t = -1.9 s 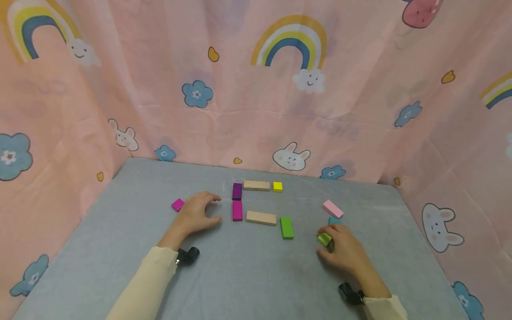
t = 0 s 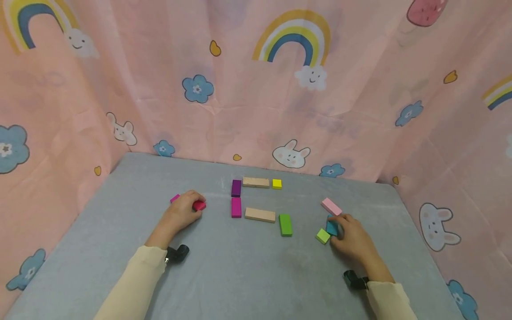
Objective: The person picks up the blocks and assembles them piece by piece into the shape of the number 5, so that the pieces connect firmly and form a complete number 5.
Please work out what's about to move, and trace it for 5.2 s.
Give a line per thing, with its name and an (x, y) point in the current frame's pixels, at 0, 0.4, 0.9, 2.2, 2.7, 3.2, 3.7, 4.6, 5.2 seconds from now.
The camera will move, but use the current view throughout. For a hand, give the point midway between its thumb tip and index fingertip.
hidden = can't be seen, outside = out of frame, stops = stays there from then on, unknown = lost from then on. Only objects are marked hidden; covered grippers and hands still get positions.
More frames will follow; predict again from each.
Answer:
blue rectangular block: (332, 228) (333, 227) (335, 227) (291, 250) (287, 249) stops
right hand: (337, 228) (337, 226) (340, 226) (297, 253) (294, 254) (298, 245) (317, 222) (338, 203) (336, 205)

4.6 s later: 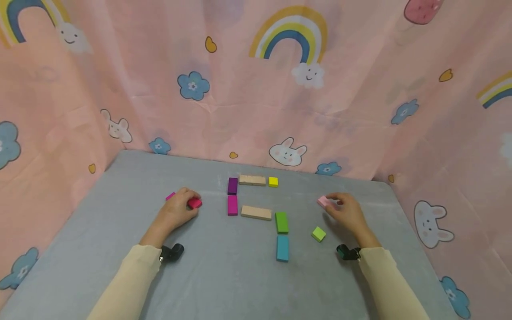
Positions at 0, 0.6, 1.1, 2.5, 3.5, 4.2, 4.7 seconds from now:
light pink rectangular block: (327, 204) (327, 204) (326, 203) (300, 213) (272, 235) (263, 250) (262, 254)
right hand: (334, 201) (332, 203) (330, 203) (305, 213) (277, 235) (268, 250) (267, 254)

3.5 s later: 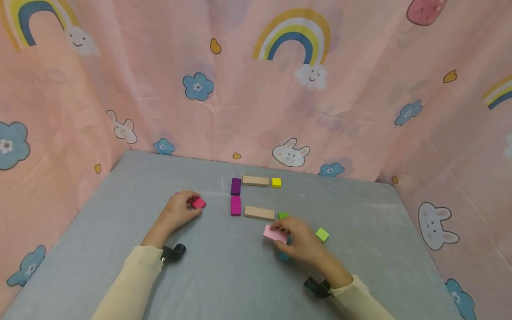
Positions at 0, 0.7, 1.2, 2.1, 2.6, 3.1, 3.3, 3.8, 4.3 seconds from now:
light pink rectangular block: (275, 235) (266, 250) (265, 254) stops
small coral red square block: (198, 204) (199, 205) (199, 204) (199, 205) (203, 211) (216, 224) (222, 229) (233, 240) (239, 250)
left hand: (209, 203) (209, 203) (209, 203) (209, 204) (213, 210) (225, 223) (231, 229) (242, 239) (248, 249)
right hand: (280, 235) (271, 250) (270, 254) (270, 256) (270, 252) (280, 240) (285, 237) (304, 228) (323, 224)

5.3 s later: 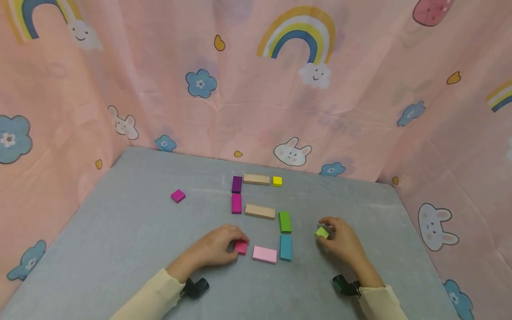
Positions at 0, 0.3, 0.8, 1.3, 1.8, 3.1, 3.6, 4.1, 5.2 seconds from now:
small lime green square block: (322, 234) (321, 233) (322, 234) (320, 231) (301, 227) (230, 242) (228, 245) stops
left hand: (250, 246) (251, 248) (251, 248) (238, 233) (222, 214) (192, 192) (192, 193) (189, 194) (191, 197)
right hand: (325, 229) (324, 230) (324, 231) (323, 228) (303, 225) (234, 242) (232, 245) stops

